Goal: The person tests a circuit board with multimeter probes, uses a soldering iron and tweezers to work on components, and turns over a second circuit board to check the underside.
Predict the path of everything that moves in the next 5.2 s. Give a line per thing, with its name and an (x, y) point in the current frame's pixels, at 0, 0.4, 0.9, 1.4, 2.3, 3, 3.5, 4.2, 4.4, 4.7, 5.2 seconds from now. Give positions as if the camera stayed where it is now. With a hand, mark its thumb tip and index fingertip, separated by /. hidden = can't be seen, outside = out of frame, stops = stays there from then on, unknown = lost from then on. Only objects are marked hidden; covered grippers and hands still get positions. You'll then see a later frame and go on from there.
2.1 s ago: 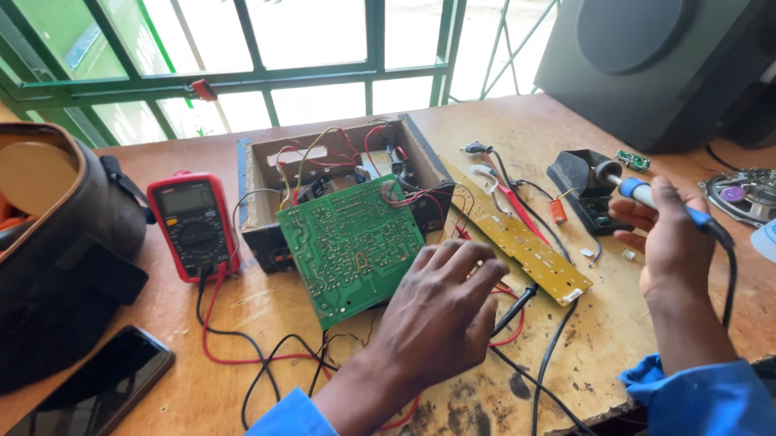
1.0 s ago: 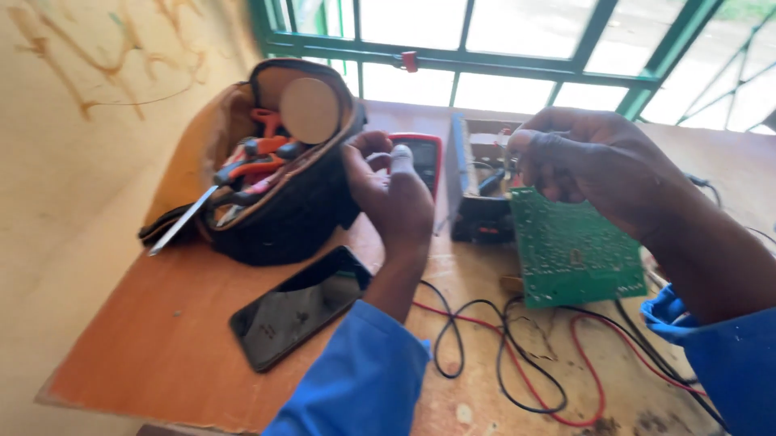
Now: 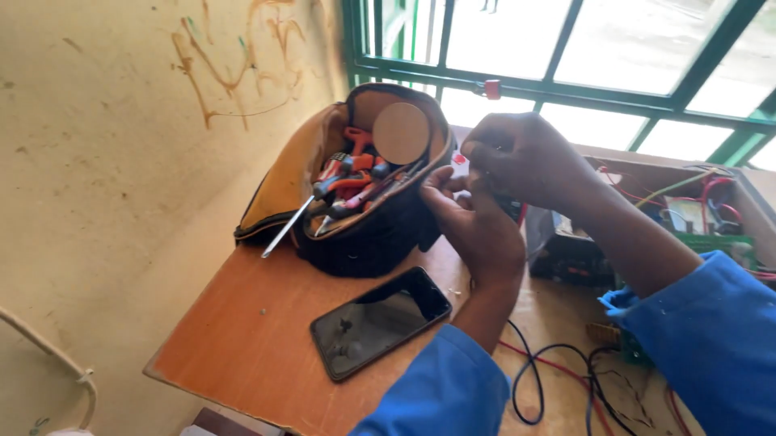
square green circuit board with heatsink: (709, 252) (709, 252) (709, 252) (706, 269) (699, 300) (685, 290) stops
clear-handled screwdriver: hidden hidden hidden (394, 202) outside (734, 347) (706, 368) (706, 362) (706, 363) (709, 362) (706, 357)
left hand: (470, 178)/(455, 170) (480, 213)/(454, 172) (466, 189)/(448, 173) (459, 202)/(431, 170) (647, 244)/(635, 212) (655, 276)/(634, 231) (646, 278)/(629, 232) stops
right hand: (472, 149)/(467, 158) (417, 157)/(407, 156) (410, 232)/(403, 198) (409, 209)/(377, 193) outside (703, 356)/(707, 316) (684, 382)/(677, 331) (684, 370)/(670, 325) (688, 371)/(678, 331) (688, 370)/(675, 327) (684, 364)/(677, 325)

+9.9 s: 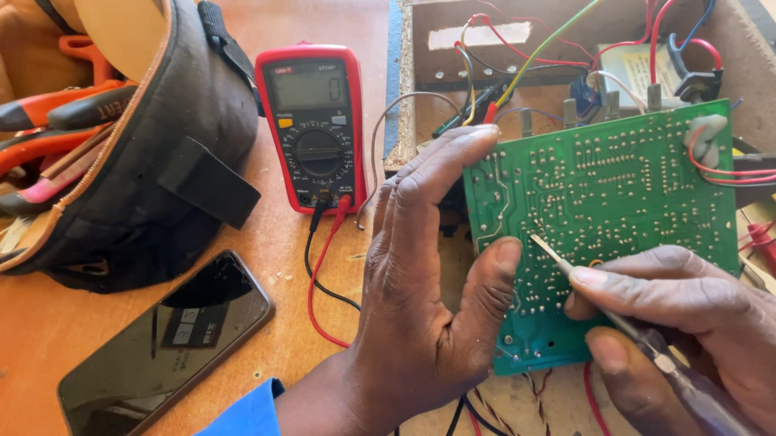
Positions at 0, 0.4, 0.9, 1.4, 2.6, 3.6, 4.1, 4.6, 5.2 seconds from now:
clear-handled screwdriver: (633, 332) (635, 334) (639, 334) (617, 343) (642, 328) (650, 329) (658, 321) (633, 329) (635, 328)
right hand: (597, 346)/(592, 277) (602, 349)/(594, 284) (611, 352)/(597, 284) (572, 327)/(571, 279) (609, 341)/(599, 268) (609, 327)/(602, 286) (625, 320)/(604, 275) (591, 333)/(590, 287) (598, 334)/(597, 283)

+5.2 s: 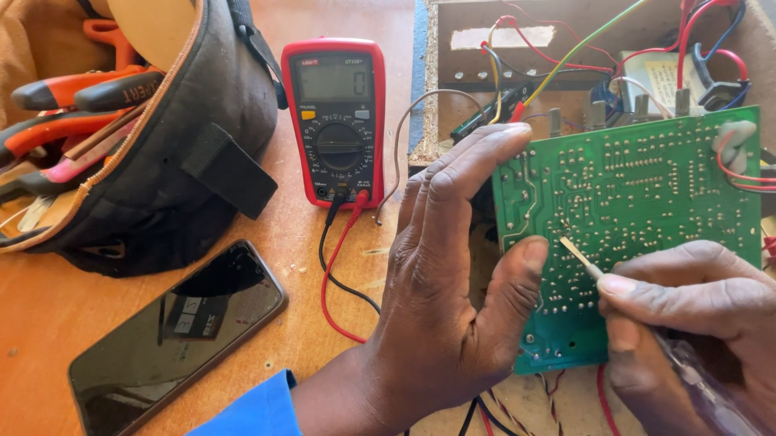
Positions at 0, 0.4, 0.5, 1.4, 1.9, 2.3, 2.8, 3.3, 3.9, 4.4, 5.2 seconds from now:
right hand: (616, 339)/(617, 289) (617, 335)/(619, 289) (620, 335)/(620, 289) (614, 336)/(617, 293) (614, 332)/(615, 289) (607, 327)/(607, 295) (616, 323)/(614, 293) (618, 331)/(616, 292) stops

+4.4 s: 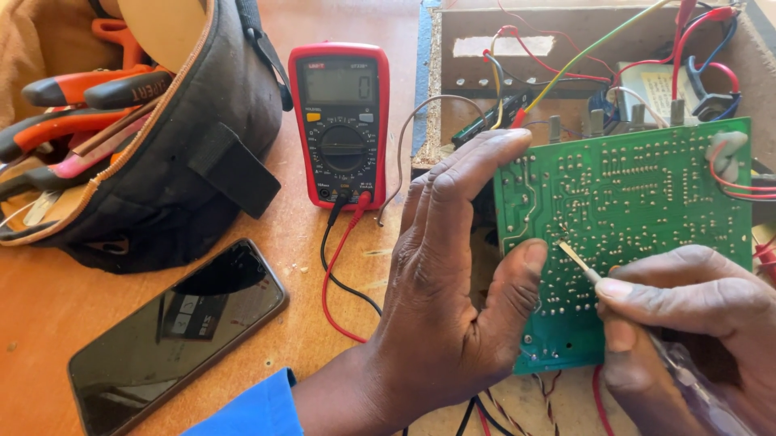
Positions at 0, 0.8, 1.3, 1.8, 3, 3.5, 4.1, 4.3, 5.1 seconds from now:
square green circuit board with heatsink: (624, 242) (625, 244) (626, 246) (629, 244) (639, 250) (642, 250) (650, 264) (670, 287) outside
clear-handled screwdriver: (651, 335) (652, 338) (653, 339) (657, 341) (681, 352) (686, 356) outside outside outside
left hand: (532, 246)/(512, 142) (535, 248)/(515, 143) (531, 248)/(515, 144) (536, 247)/(515, 144) (542, 249)/(518, 143) (542, 250)/(522, 145) (522, 219)/(508, 119) (551, 244)/(511, 129) (705, 275)/(618, 9)

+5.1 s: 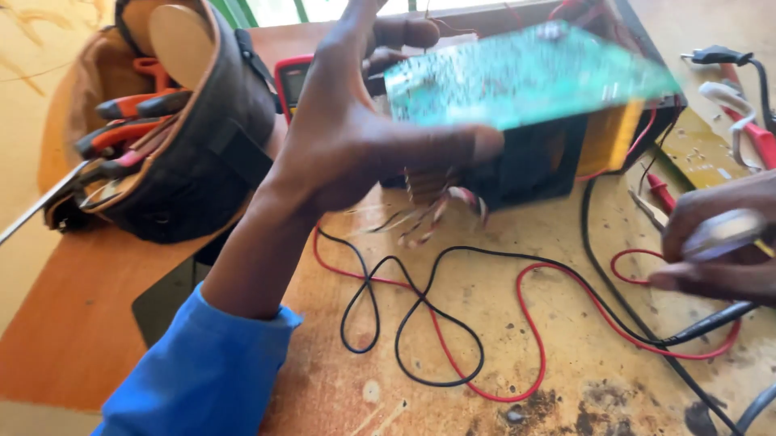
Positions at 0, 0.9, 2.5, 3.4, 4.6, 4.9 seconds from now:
square green circuit board with heatsink: (527, 85) (473, 107) (458, 130) (462, 128) (469, 98) (471, 97)
clear-handled screwdriver: (721, 235) (553, 259) stops
long yellow and green circuit board: (703, 151) (743, 146) (679, 121) (679, 121) (706, 104) (695, 104)
red multimeter probe: (662, 194) (662, 194) (662, 194) outside (698, 196) (704, 187)
left hand: (489, 143)/(431, 6) (442, 199)/outside (442, 223)/(409, 96) (439, 215)/(407, 81) (431, 174)/outside (436, 166)/outside
right hand: (647, 280)/(684, 267) (772, 211)/(775, 211) (738, 254)/(728, 145) outside (725, 217)/(707, 212) (703, 191)/(755, 142)

